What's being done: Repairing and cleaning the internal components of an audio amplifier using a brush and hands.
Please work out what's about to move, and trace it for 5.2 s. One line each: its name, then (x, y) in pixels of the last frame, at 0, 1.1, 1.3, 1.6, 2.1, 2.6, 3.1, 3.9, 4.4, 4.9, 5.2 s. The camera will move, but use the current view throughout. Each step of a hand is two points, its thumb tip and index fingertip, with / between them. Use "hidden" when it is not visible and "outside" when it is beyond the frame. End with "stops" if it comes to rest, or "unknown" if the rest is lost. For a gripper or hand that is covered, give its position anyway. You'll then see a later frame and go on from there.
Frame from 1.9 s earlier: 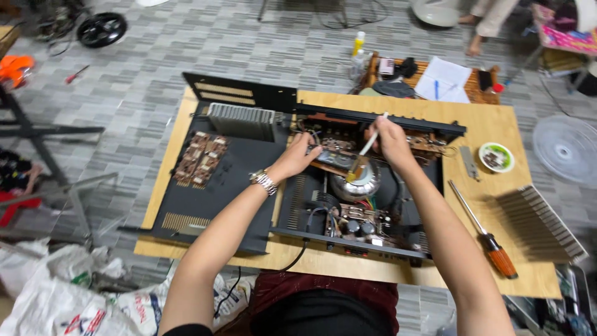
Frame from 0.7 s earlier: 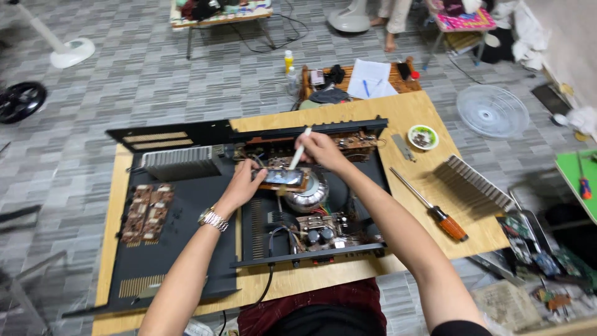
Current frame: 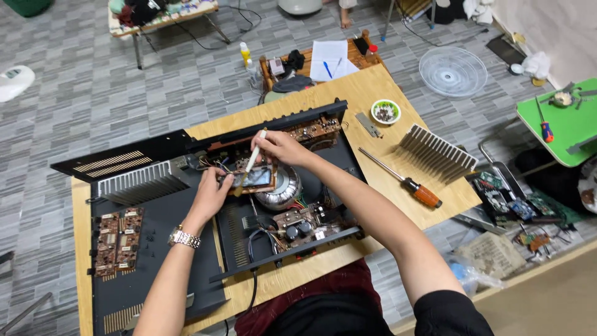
white-handled small brush: (252, 160) (252, 162) (262, 159) (256, 157) (258, 146) (264, 139) (256, 148) (262, 144) (262, 143) (258, 145) (250, 154)
right hand: (255, 138)/(251, 148) (255, 141)/(253, 152) (258, 137)/(258, 149) (259, 134)/(258, 146) (268, 124)/(265, 136) (274, 118)/(272, 126) (264, 128)/(261, 138) (268, 123)/(265, 135) (268, 123)/(266, 134) (266, 129)/(262, 136) (257, 141)/(254, 146)

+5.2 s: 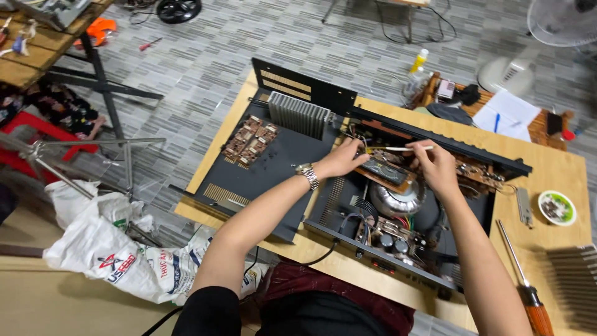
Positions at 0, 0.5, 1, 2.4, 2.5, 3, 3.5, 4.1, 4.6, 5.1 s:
right hand: (416, 143)/(408, 145) (404, 151)/(396, 147) (404, 150)/(395, 145) (425, 140)/(411, 146) (420, 143)/(407, 146) (418, 144)/(406, 145) (419, 144)/(406, 148) (426, 141)/(412, 146) (419, 147)/(407, 147) (419, 144)/(408, 145)

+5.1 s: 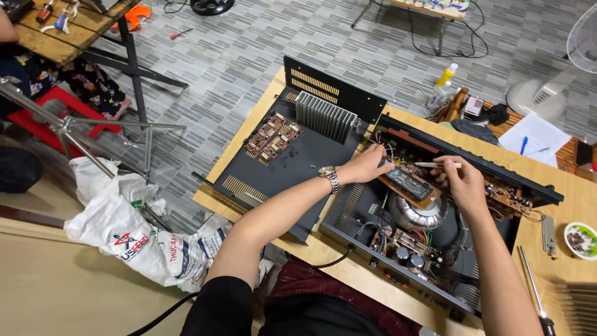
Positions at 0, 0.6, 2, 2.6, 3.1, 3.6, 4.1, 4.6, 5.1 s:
white-handled small brush: (428, 164) (432, 167) (442, 170) (436, 170) (434, 172) (493, 163) (493, 160) (492, 157) (496, 179)
right hand: (446, 160)/(435, 160) (448, 160)/(441, 160) (465, 156)/(449, 160) (461, 158)/(444, 162) (452, 157)/(437, 161) (542, 155)/(515, 154) outside (515, 153)/(496, 160) (537, 170)/(505, 174)

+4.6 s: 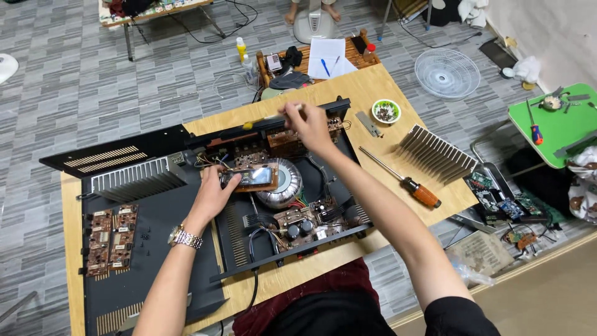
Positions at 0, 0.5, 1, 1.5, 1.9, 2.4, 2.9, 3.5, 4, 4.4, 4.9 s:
white-handled small brush: (277, 114) (298, 124) (290, 132) (290, 132) (289, 132) (288, 132) (288, 132) (290, 131) (297, 129) (290, 133) (289, 131)
right hand: (286, 101)/(283, 113) (312, 98)/(300, 115) (299, 106)/(289, 124) (298, 106)/(289, 124) (298, 107)/(289, 124) (298, 107)/(289, 124) (298, 107)/(289, 124) (300, 106)/(292, 122) (305, 104)/(296, 119) (303, 110)/(295, 119) (299, 107)/(288, 124)

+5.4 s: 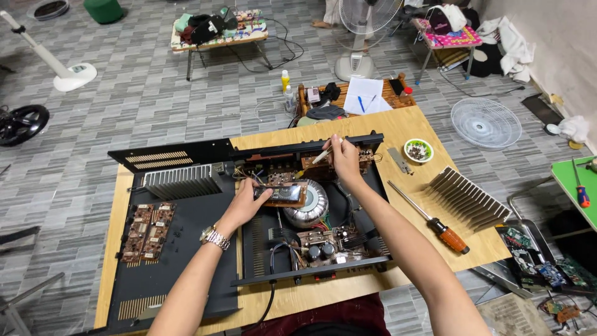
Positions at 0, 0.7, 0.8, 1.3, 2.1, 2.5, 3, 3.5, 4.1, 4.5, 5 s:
white-handled small brush: (321, 156) (321, 155) (321, 156) (321, 156) (297, 169) (295, 173) (289, 171) (286, 174) (280, 179) (281, 178) (287, 173)
left hand: (273, 192)/(259, 189) (272, 192)/(258, 188) (272, 191)/(258, 188) (272, 193)/(258, 187) (270, 193)/(255, 182) (269, 192)/(258, 186) (270, 190)/(259, 188) (270, 190)/(258, 188) (268, 192)/(252, 179) stops
right hand: (334, 135)/(323, 149) (335, 133)/(322, 149) (335, 133)/(322, 149) (336, 133)/(324, 147) (308, 156)/(299, 164) (305, 162)/(297, 169) (303, 164)/(294, 168) (300, 167)/(290, 170) (294, 177)/(281, 176) (295, 175)/(282, 174) (301, 166)/(291, 171)

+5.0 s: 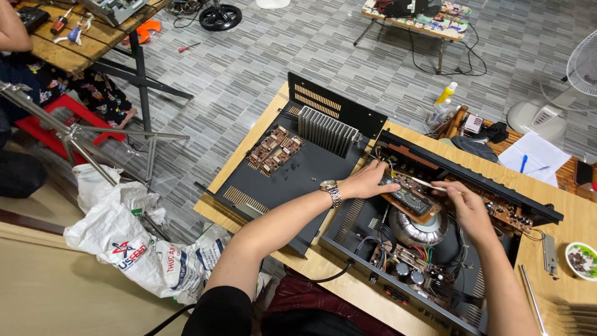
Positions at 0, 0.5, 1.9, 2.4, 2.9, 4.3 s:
right hand: (448, 188)/(431, 185) (437, 189)/(423, 184) (451, 185)/(443, 180) (438, 190)/(425, 182) (439, 189)/(428, 183) (457, 184)/(444, 183)

